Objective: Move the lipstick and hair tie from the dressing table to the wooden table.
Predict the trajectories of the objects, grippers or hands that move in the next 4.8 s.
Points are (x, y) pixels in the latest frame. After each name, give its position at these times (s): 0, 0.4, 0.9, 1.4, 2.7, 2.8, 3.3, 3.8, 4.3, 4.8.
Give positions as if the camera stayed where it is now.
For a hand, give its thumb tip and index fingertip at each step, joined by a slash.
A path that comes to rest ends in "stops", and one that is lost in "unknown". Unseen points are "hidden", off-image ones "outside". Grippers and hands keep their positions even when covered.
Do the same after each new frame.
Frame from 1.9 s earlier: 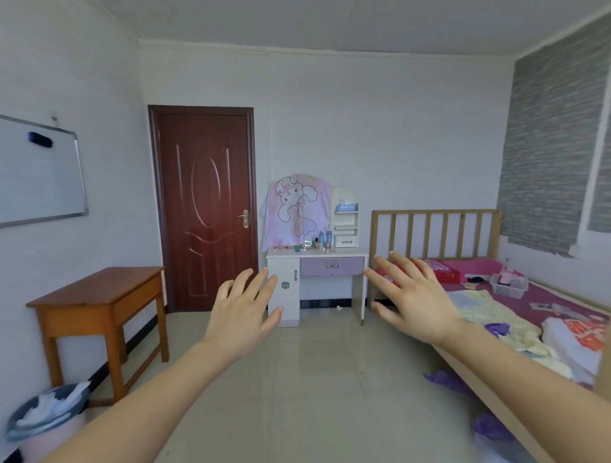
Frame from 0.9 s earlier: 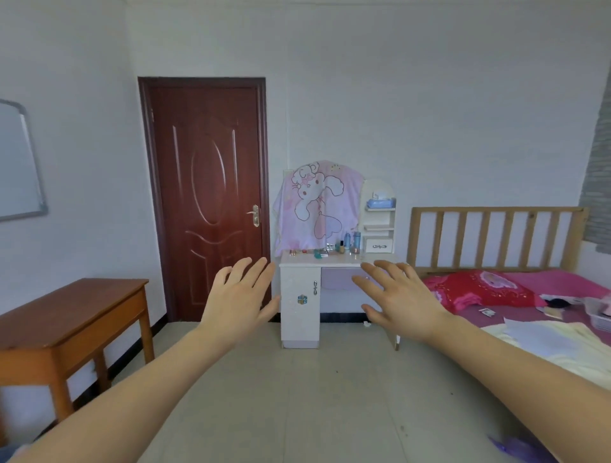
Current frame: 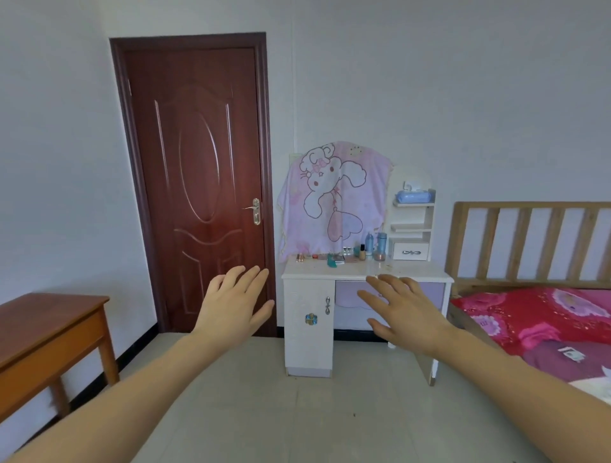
left hand: (268, 301)/(256, 285) (271, 254)/(262, 248) (297, 229)/(291, 221) (279, 237)/(275, 228) (296, 254)/(292, 253) (295, 257)/(292, 256) (296, 256)/(292, 256) (296, 256)/(291, 256) (298, 258)/(294, 257) (293, 263)/(290, 263)
right hand: (372, 318)/(366, 294) (347, 270)/(345, 255) (343, 244)/(342, 237) (314, 241)/(313, 235) (313, 248)/(313, 247) (312, 249)/(312, 248) (307, 250)/(308, 249) (303, 259)/(305, 258) (308, 260)/(309, 260) (307, 262)/(308, 262)

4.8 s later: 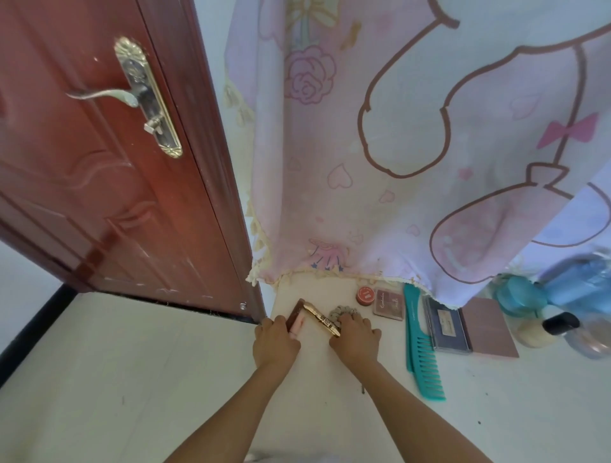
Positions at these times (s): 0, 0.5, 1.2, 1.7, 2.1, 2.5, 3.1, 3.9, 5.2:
brown and pink lipstick pair: (295, 320) (295, 324) (250, 329) outside hidden hidden hidden hidden hidden
gold lipstick tube: (323, 320) (327, 330) (306, 338) (188, 432) outside hidden hidden hidden hidden
pale green hair tie: (344, 317) (347, 325) (320, 328) (194, 405) outside hidden hidden hidden hidden
left hand: (290, 336)/(284, 326) (292, 339)/(284, 329) (261, 335)/(262, 344) outside outside unknown
right hand: (338, 334)/(340, 322) (342, 343)/(343, 333) (324, 339)/(320, 332) (207, 425)/(197, 410) outside unknown

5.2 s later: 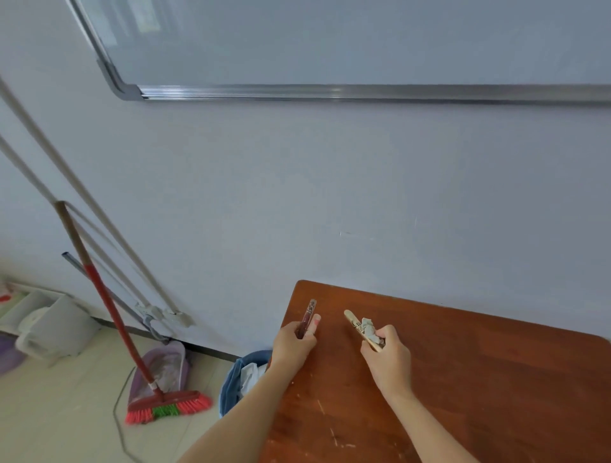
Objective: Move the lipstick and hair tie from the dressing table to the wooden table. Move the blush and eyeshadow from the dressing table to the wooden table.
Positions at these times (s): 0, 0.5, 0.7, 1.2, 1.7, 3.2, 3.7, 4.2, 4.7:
brown and pink lipstick pair: (308, 322) (321, 299) (321, 300) (320, 310) (315, 311) (315, 311) (315, 311) (315, 311) hidden
gold lipstick tube: (362, 330) (362, 324) (360, 322) (333, 302) (336, 310) (327, 309) (327, 309) (327, 309) hidden
pale green hair tie: (370, 331) (369, 326) (366, 323) (341, 306) (346, 303) (347, 305) (347, 305) (347, 305) hidden
left hand: (317, 315)/(311, 327) (329, 296)/(322, 312) (322, 308)/(314, 309) (313, 322)/(311, 311) (307, 322)/(310, 307) (297, 330)/(303, 309) (316, 364)/(320, 349) outside unknown
right hand: (363, 344)/(371, 342) (363, 338)/(370, 334) (361, 334)/(366, 331) (329, 312)/(334, 301) (344, 306)/(345, 280) (341, 336)/(341, 315) (363, 380)/(371, 376) outside unknown

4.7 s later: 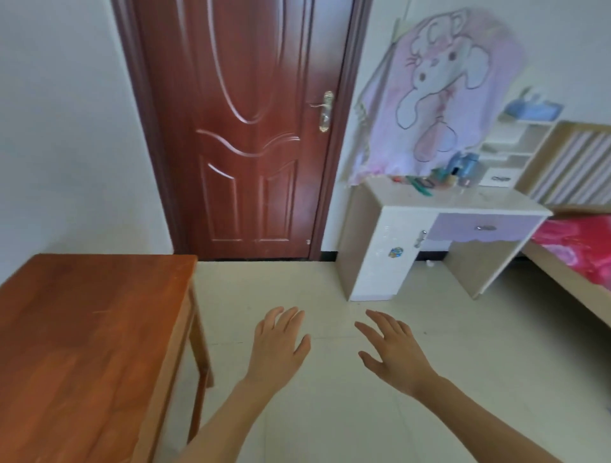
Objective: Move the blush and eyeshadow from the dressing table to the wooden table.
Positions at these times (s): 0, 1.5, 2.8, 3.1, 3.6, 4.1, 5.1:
left hand: (306, 338)/(302, 330) (483, 224)/(466, 224) (405, 179)/(399, 176) (397, 183)/(391, 181) (398, 187)/(395, 193) (401, 179)/(397, 183) (391, 185)/(384, 179)
right hand: (360, 349)/(359, 323) (525, 253)/(528, 241) (433, 179)/(431, 179) (421, 183)/(419, 179) (403, 180)/(399, 174) (410, 193)/(402, 187) (403, 182)/(394, 175)

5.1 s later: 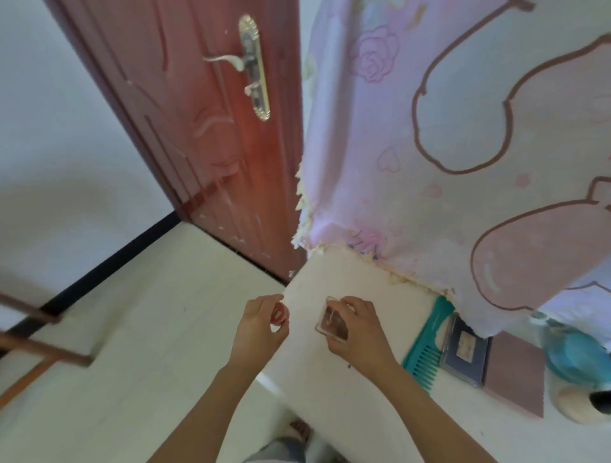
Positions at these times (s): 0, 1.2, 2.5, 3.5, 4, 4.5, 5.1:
small round red blush pot: (279, 313) outside outside outside outside outside outside
small square brown eyeshadow compact: (333, 322) outside outside outside outside outside outside
left hand: (283, 320)/(281, 296) outside outside outside outside outside outside
right hand: (326, 333)/(325, 296) outside outside outside outside outside outside

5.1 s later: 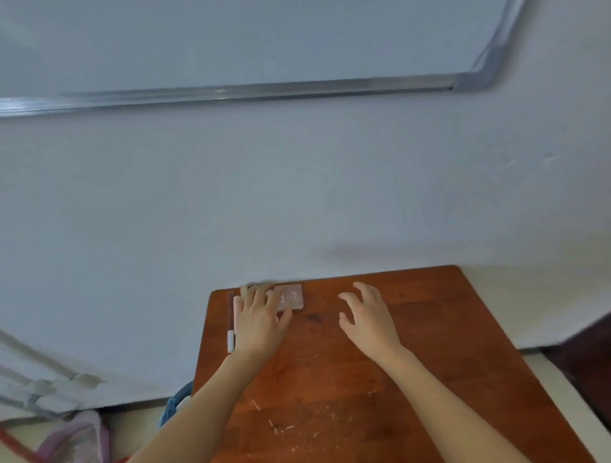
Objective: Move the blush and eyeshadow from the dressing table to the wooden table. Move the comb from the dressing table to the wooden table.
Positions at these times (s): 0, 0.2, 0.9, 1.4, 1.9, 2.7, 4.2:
small round red blush pot: (258, 355) (252, 371) outside hidden hidden hidden hidden
left hand: (287, 307)/(282, 302) (305, 323)/(303, 310) unknown
right hand: (341, 305)/(339, 285) (361, 339)/(363, 315) unknown

